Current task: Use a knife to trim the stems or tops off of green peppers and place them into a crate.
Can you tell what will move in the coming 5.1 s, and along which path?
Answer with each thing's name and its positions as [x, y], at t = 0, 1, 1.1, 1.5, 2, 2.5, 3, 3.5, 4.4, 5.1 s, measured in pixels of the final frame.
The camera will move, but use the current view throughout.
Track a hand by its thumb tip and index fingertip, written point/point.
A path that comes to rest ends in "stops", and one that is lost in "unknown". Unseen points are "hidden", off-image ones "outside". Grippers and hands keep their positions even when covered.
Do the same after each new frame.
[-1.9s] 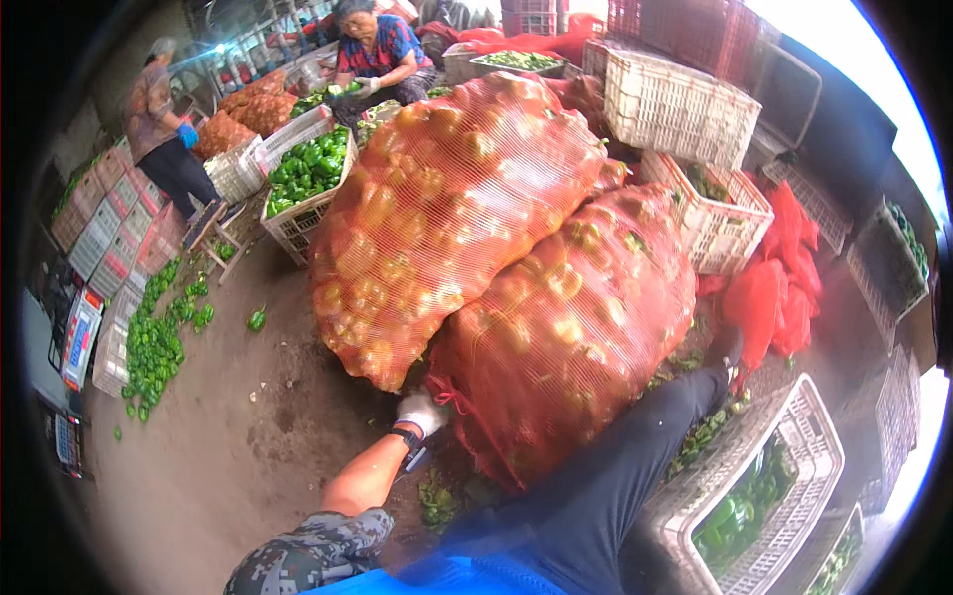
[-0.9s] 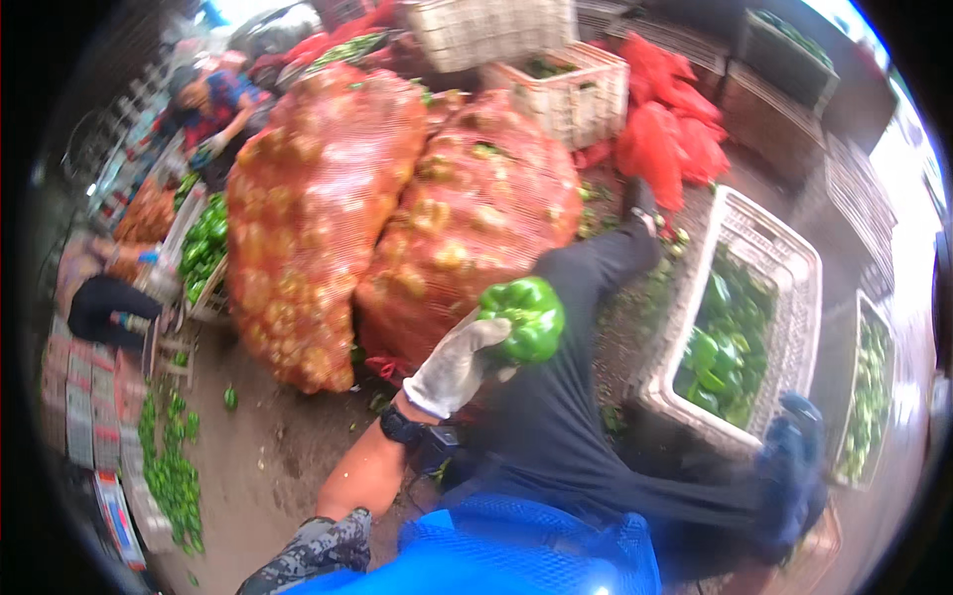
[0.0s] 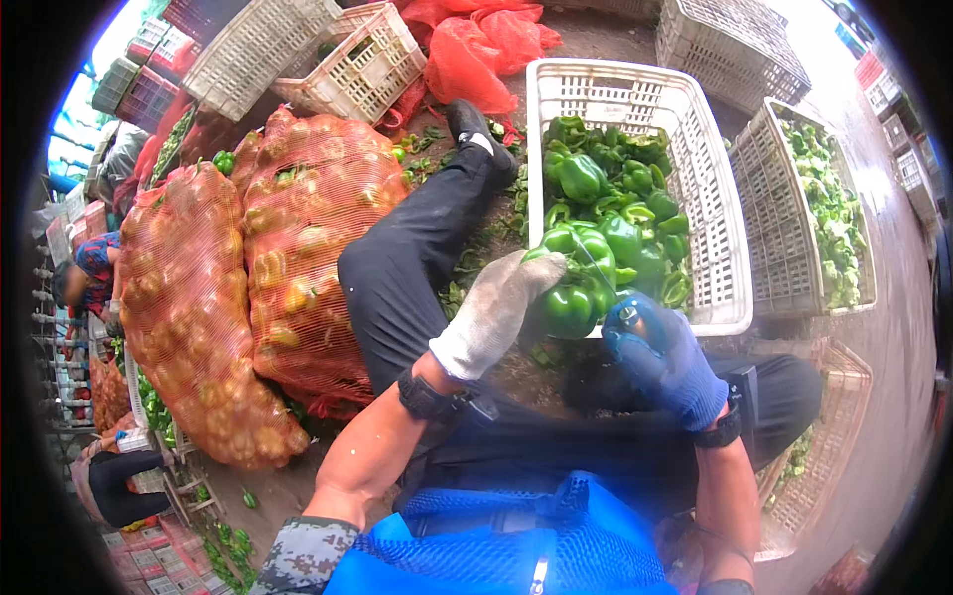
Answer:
curved knife: [603, 283] [617, 292] [620, 293] [619, 290] [666, 235] [636, 229] [630, 239] [614, 287] [620, 280] [629, 277]
large green pepper: [570, 281] [579, 269] [577, 268] [577, 265] [574, 284] [584, 291] [588, 319] [570, 277] [589, 280] [597, 273]
left hand: [549, 269]/[572, 262] [573, 285]/[566, 256] [570, 278]/[572, 252] [555, 252]/[573, 250] [552, 251]/[583, 259] [572, 251]/[601, 263] [563, 302]/[595, 310] [548, 271]/[566, 271] [571, 274]/[591, 276] [568, 267]/[596, 269]
right hand: [612, 345]/[617, 337] [607, 313]/[612, 291] [609, 312]/[614, 290] [615, 304]/[616, 287] [651, 267]/[647, 269] [620, 272]/[610, 257] [610, 289]/[607, 282] [610, 331]/[613, 325] [613, 317]/[621, 308] [624, 303]/[633, 298]

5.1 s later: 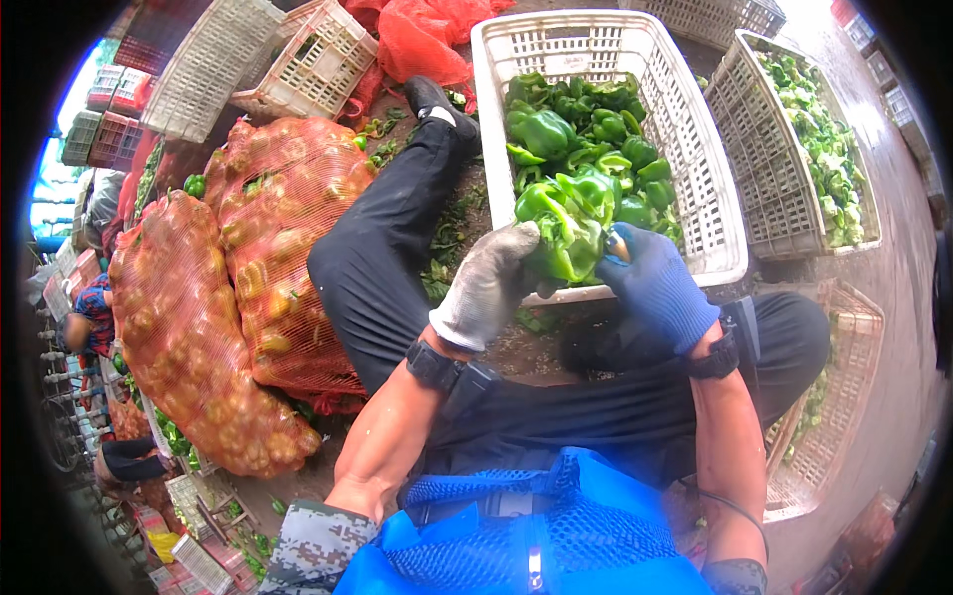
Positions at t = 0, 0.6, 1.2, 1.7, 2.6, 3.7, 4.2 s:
curved knife: [603, 232] [593, 213] [595, 200] [632, 187] [595, 175] [657, 198] [632, 196]
large green pepper: [561, 232] [560, 228] [557, 221] [529, 204] [555, 217] [564, 201] [586, 222]
left hand: [526, 230]/[561, 228] [521, 227]/[556, 219] [516, 219]/[552, 211] [492, 210]/[524, 201] [528, 198]/[551, 186] [561, 190]/[534, 172] [597, 224]/[599, 230]
right hand: [600, 260]/[611, 253] [603, 264]/[604, 255] [602, 256]/[609, 266] [625, 252]/[622, 266] [571, 239]/[584, 249] [613, 214]/[614, 202] [594, 268]/[598, 253]

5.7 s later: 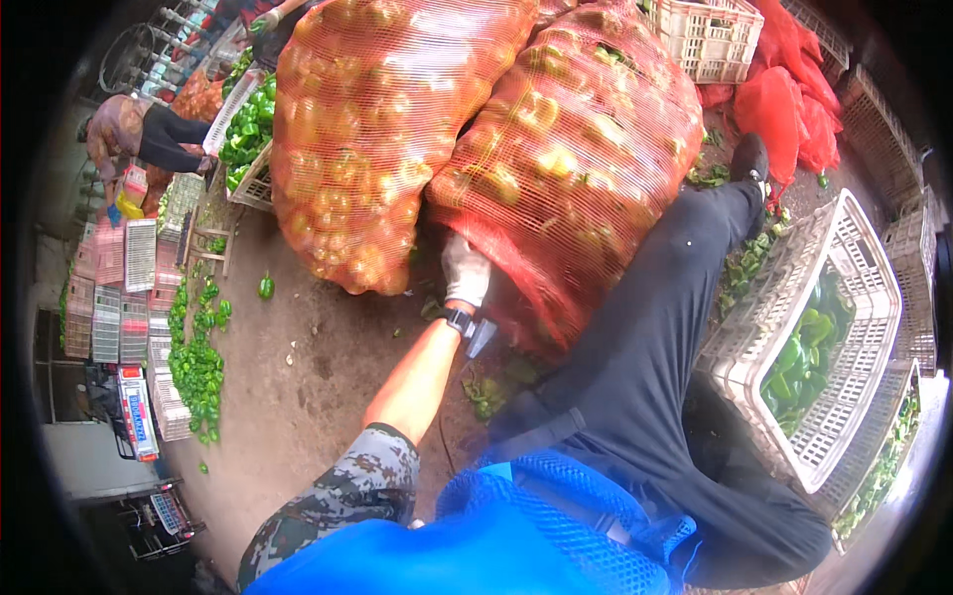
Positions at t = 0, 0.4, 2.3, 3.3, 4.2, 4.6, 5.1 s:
curved knife: hidden hidden hidden [830, 388] [784, 404] [764, 415] [784, 407]
green pepper: hidden hidden [474, 290] [781, 393] [785, 384] [779, 387] [803, 380]
left hand: [501, 239]/[497, 230] [478, 220]/[487, 219] [466, 270]/[471, 265] [769, 442]/[792, 360] [772, 404]/[797, 366] [766, 403]/[796, 365] [792, 406]/[810, 355]
right hand: outside outside [844, 552]/[853, 544] [801, 415]/[804, 388] [760, 432]/[750, 429] [751, 426]/[740, 429] [771, 420]/[762, 422]

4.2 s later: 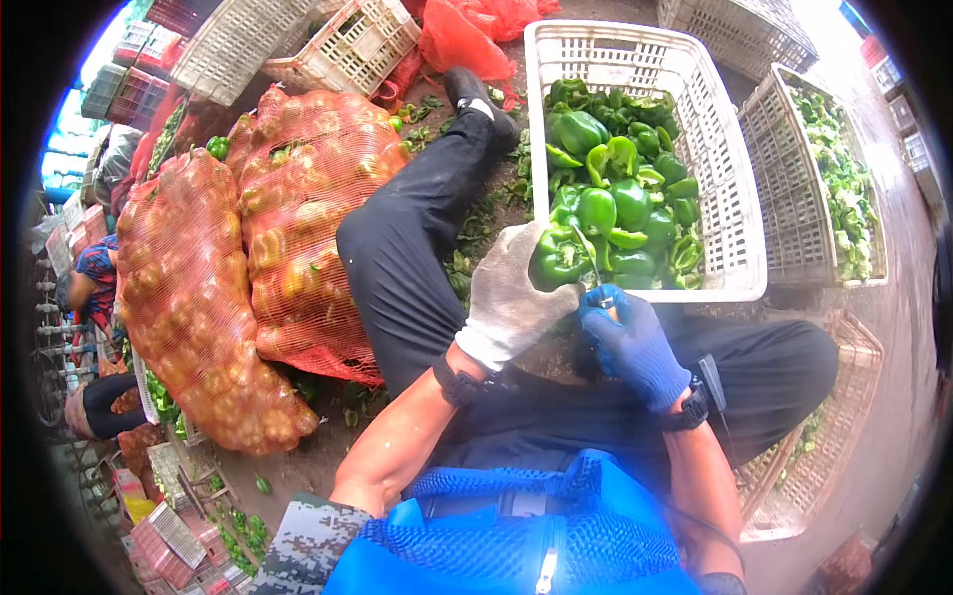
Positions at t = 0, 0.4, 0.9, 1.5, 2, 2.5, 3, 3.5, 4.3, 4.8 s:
curved knife: [593, 268] [583, 296] [595, 270] [677, 195] [644, 226] [590, 233] [597, 232] [615, 217] [715, 186] [765, 191]
green pepper: [561, 257] [558, 267] [570, 237] [589, 241] [595, 250] [595, 285] [602, 293] [602, 313] [633, 271] [625, 215]
left hand: [572, 285]/[557, 230] [565, 289]/[552, 232] [578, 272]/[558, 208] [590, 274]/[591, 201] [591, 248]/[591, 224] [598, 287]/[601, 279] [596, 296]/[599, 286] [606, 304]/[605, 307] [625, 267]/[615, 249] [627, 244]/[612, 193]
right hand: [586, 318]/[582, 320] [572, 321]/[571, 330] [587, 297]/[588, 303] [663, 234]/[651, 227] [602, 261]/[620, 216] [596, 301]/[623, 268] [604, 307]/[623, 272] [607, 316]/[593, 253] [698, 210]/[667, 203] [758, 229]/[743, 213]

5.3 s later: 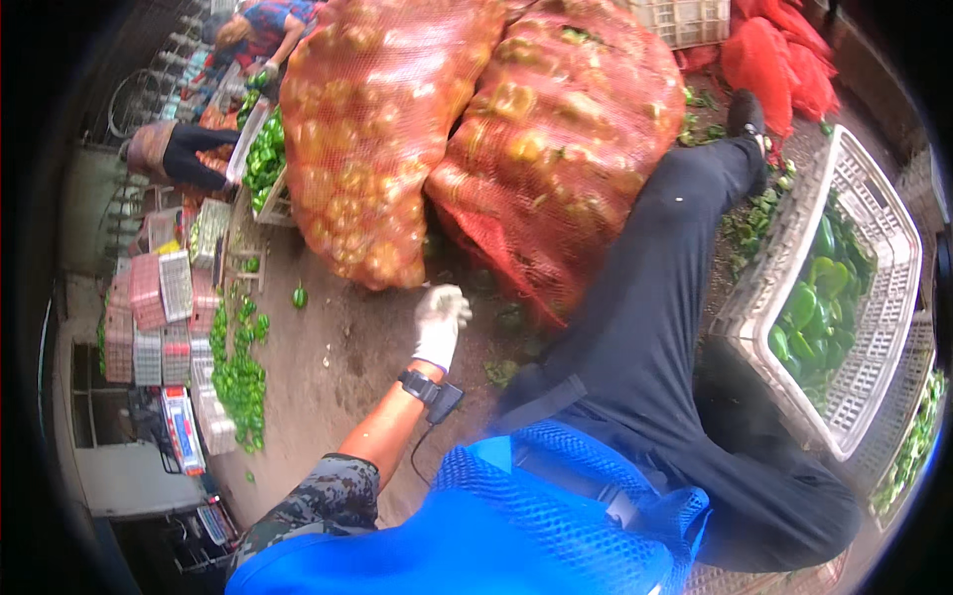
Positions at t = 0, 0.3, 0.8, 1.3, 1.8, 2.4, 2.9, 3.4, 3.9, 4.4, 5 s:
curved knife: hidden hidden hidden [758, 404] [783, 366] [807, 380] [850, 358] [841, 357] [840, 370] [842, 383] [875, 402]
small green pepper: [511, 317] [511, 317] [495, 300] [676, 297] [781, 341] [811, 364] [814, 362] [811, 373] [811, 400] [806, 404] [838, 342]
left hand: [462, 297]/[462, 290] [504, 342]/[486, 320] [502, 316]/[489, 303] [682, 330]/[674, 280] [799, 347]/[778, 346] [827, 358]/[814, 361] [803, 396]/[821, 339] [815, 385]/[815, 358] [825, 391]/[822, 386] [815, 403]/[825, 385] [853, 329]/[847, 338]
right hand: outside outside [850, 552]/[865, 540] [732, 412]/[744, 375] [760, 415]/[768, 402] [795, 385]/[807, 364] [828, 378]/[812, 387] [814, 395]/[805, 396] [810, 420]/[799, 423] [811, 426]/[798, 417] [843, 430]/[821, 415]

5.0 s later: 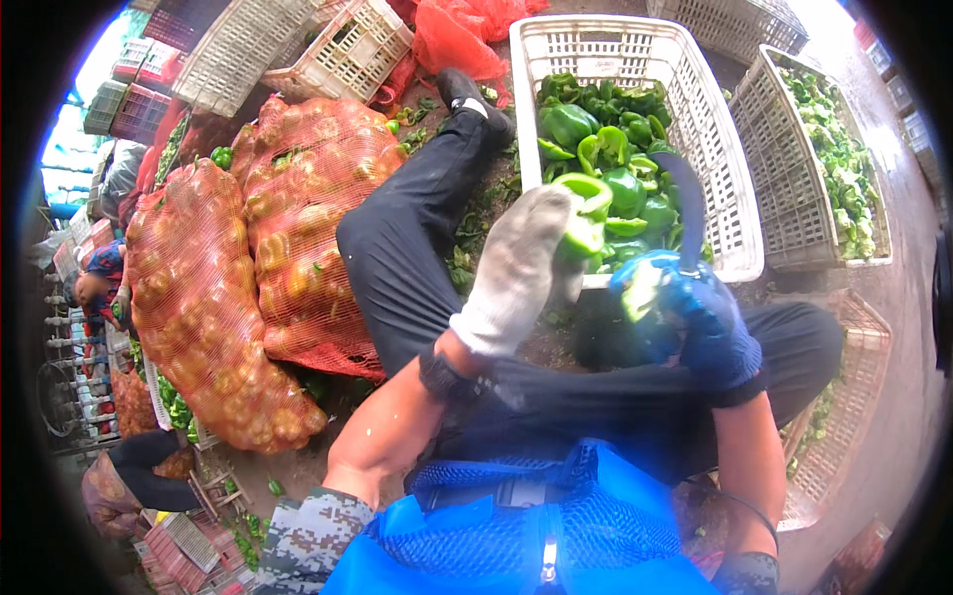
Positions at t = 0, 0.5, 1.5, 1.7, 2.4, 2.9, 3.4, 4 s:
curved knife: [689, 216] hidden hidden hidden [528, 293] [566, 256] [672, 181] [605, 210]
round green pepper: hidden hidden [375, 416] [364, 420] [493, 281] [569, 263] [575, 232] [578, 253]
left hand: [563, 198]/[594, 199] [326, 382]/[323, 373] [391, 404]/[379, 402] [348, 425]/[365, 412] [467, 279]/[490, 273] [551, 250]/[568, 258] [566, 217]/[589, 227] [564, 241]/[580, 238]
right hand: [666, 283]/[631, 289] [856, 394]/[864, 379] [869, 286]/[873, 252] [782, 247]/[771, 217] [535, 354]/[530, 294] [579, 311]/[580, 269] [644, 224]/[642, 226] [576, 284]/[589, 271]

